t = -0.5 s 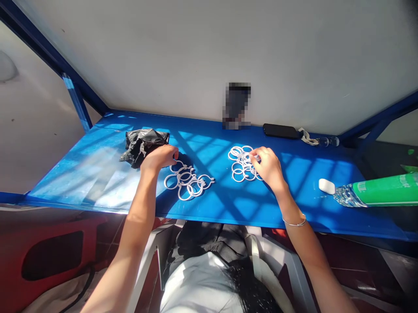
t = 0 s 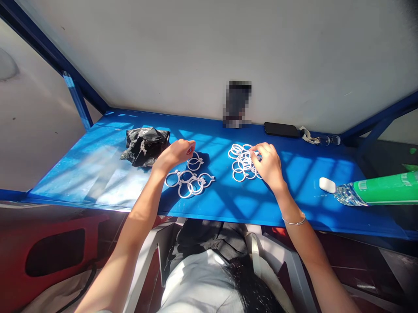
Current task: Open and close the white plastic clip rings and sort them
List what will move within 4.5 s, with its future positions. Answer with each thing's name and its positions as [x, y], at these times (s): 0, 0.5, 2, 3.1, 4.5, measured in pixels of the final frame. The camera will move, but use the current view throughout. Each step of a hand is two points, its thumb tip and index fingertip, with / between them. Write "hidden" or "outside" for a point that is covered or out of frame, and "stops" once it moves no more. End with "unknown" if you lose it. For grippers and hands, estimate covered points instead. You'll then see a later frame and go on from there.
white plastic clip ring: [193, 156] [216, 157] [232, 166] [255, 160] hidden
white plastic clip ring: [193, 163] hidden [205, 160] [205, 161] [225, 164]
left hand: [189, 153]/[191, 155] [223, 154]/[219, 156] [234, 164]/[222, 173] [201, 154]/[202, 156] [230, 162]/[224, 169]
right hand: [252, 150]/[249, 153] [225, 168]/[222, 156] [235, 158]/[238, 174] [255, 153]/[262, 163] [234, 159]/[234, 169]

